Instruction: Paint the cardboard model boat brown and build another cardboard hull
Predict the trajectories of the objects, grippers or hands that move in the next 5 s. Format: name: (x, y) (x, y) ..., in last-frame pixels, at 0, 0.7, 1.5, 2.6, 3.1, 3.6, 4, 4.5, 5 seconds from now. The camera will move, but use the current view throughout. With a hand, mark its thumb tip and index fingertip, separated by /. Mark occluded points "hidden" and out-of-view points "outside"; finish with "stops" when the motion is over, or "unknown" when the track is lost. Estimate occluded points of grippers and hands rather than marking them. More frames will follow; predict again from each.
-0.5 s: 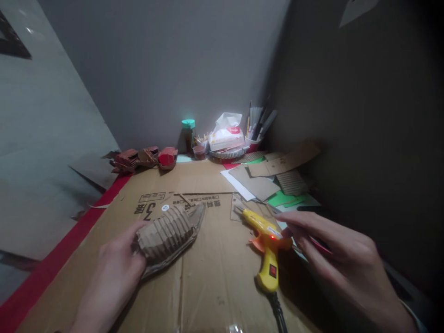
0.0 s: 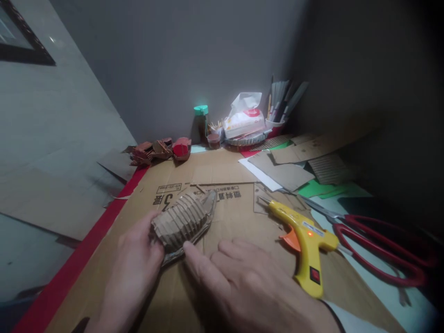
curved corrugated cardboard strip: (178, 220) (181, 219) (181, 222) (162, 206) (185, 236) (194, 234) (189, 249) (183, 302) (211, 261)
left hand: (160, 237)/(172, 220) (163, 235)/(172, 226) (161, 237)/(174, 221) (116, 214)/(145, 191) (181, 229)/(189, 207) (205, 245)/(206, 235) (198, 240)/(200, 232) unknown
right hand: (206, 277)/(186, 246) (211, 266)/(186, 237) (224, 235)/(206, 216) (216, 250)/(211, 207) (201, 237)/(184, 210) (203, 246)/(190, 199) (196, 252)/(171, 226) (216, 228)/(175, 227) (202, 243)/(193, 234)

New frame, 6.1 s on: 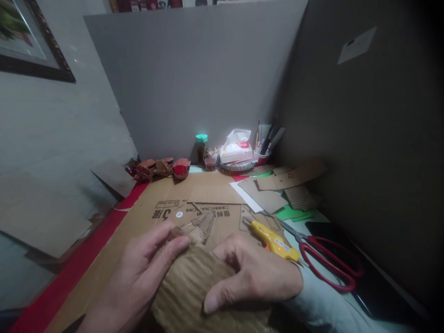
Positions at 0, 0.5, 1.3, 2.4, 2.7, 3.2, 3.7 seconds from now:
curved corrugated cardboard strip: (196, 290) (195, 283) (183, 240) (179, 237) (182, 208) (184, 236) (183, 235)
left hand: (189, 234)/(182, 256) (183, 218)/(180, 232) (171, 247)/(184, 212) (172, 226)/(175, 212) (152, 212)/(160, 208) (177, 218)/(180, 211) (187, 229)/(184, 214)
right hand: outside/(205, 300) (207, 319)/(197, 282) (182, 242)/(196, 221) (193, 231)/(203, 240) (196, 223)/(204, 234) (190, 222)/(182, 225) (218, 209)/(197, 187)

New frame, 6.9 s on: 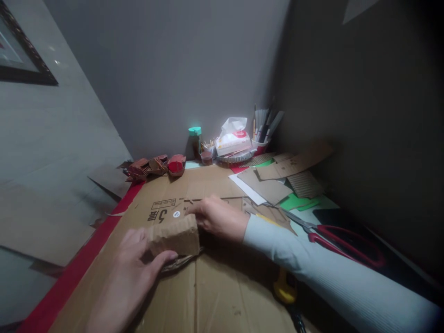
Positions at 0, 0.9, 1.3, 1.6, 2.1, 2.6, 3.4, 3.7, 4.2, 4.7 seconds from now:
curved corrugated cardboard strip: (173, 238) (174, 237) (172, 232) (173, 234) (176, 232) (173, 232) (177, 229) (177, 231) (175, 240) (179, 238)
pointed cardboard boat hull: (178, 262) (178, 262) (178, 262) (178, 262) (178, 250) (172, 249) (169, 245) (170, 250) (168, 268) (172, 270)
left hand: (178, 243)/(171, 237) (178, 244)/(175, 238) (177, 246)/(180, 237) (174, 247)/(179, 231) (170, 240)/(173, 236) (161, 225)/(170, 225) (170, 220)/(177, 213) (175, 233)/(188, 228) (176, 243)/(194, 224) (187, 245)/(198, 222)
right hand: (195, 219)/(187, 228) (199, 238)/(173, 218) (201, 228)/(171, 215) (200, 237)/(171, 217) (203, 232)/(174, 214) (182, 221)/(177, 223) (183, 212)/(182, 219) (184, 214)/(176, 213) (188, 219)/(176, 212) (196, 230)/(193, 203)

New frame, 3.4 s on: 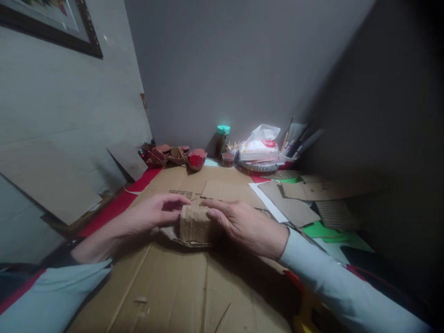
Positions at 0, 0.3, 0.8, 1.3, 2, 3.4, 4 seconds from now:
curved corrugated cardboard strip: (196, 225) (196, 227) (193, 235) (199, 235) (197, 240) (194, 222) (215, 266)
pointed cardboard boat hull: (187, 239) (188, 245) (182, 263) (188, 266) (193, 265) hidden hidden
left hand: (191, 214)/(196, 207) (194, 228)/(207, 226) (192, 239)/(211, 224) (205, 244)/(218, 223) (205, 246)/(214, 223) (191, 218)/(199, 195) (204, 237)/(203, 212)
right hand: (208, 210)/(201, 216) (209, 212)/(197, 207) (212, 219)/(198, 207) (218, 232)/(218, 203) (203, 227)/(204, 212) (208, 232)/(209, 206) (228, 286)/(216, 241)

